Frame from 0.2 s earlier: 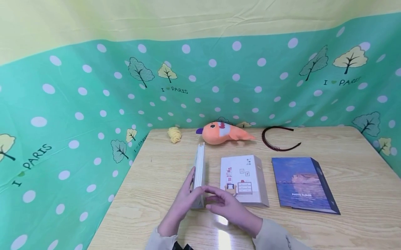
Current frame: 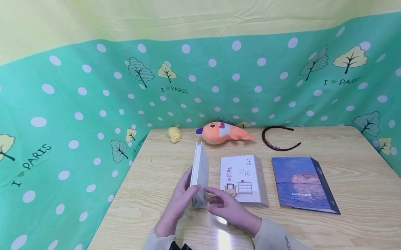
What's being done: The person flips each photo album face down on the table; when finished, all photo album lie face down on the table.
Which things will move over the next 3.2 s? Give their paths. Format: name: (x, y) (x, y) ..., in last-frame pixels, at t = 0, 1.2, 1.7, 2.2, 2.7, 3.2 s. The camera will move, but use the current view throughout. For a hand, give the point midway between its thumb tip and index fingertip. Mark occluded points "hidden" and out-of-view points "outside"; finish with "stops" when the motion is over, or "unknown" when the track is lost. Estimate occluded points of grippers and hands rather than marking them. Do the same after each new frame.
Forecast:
left hand: (194, 177) (176, 175) (174, 177) (182, 184) (183, 187) unknown

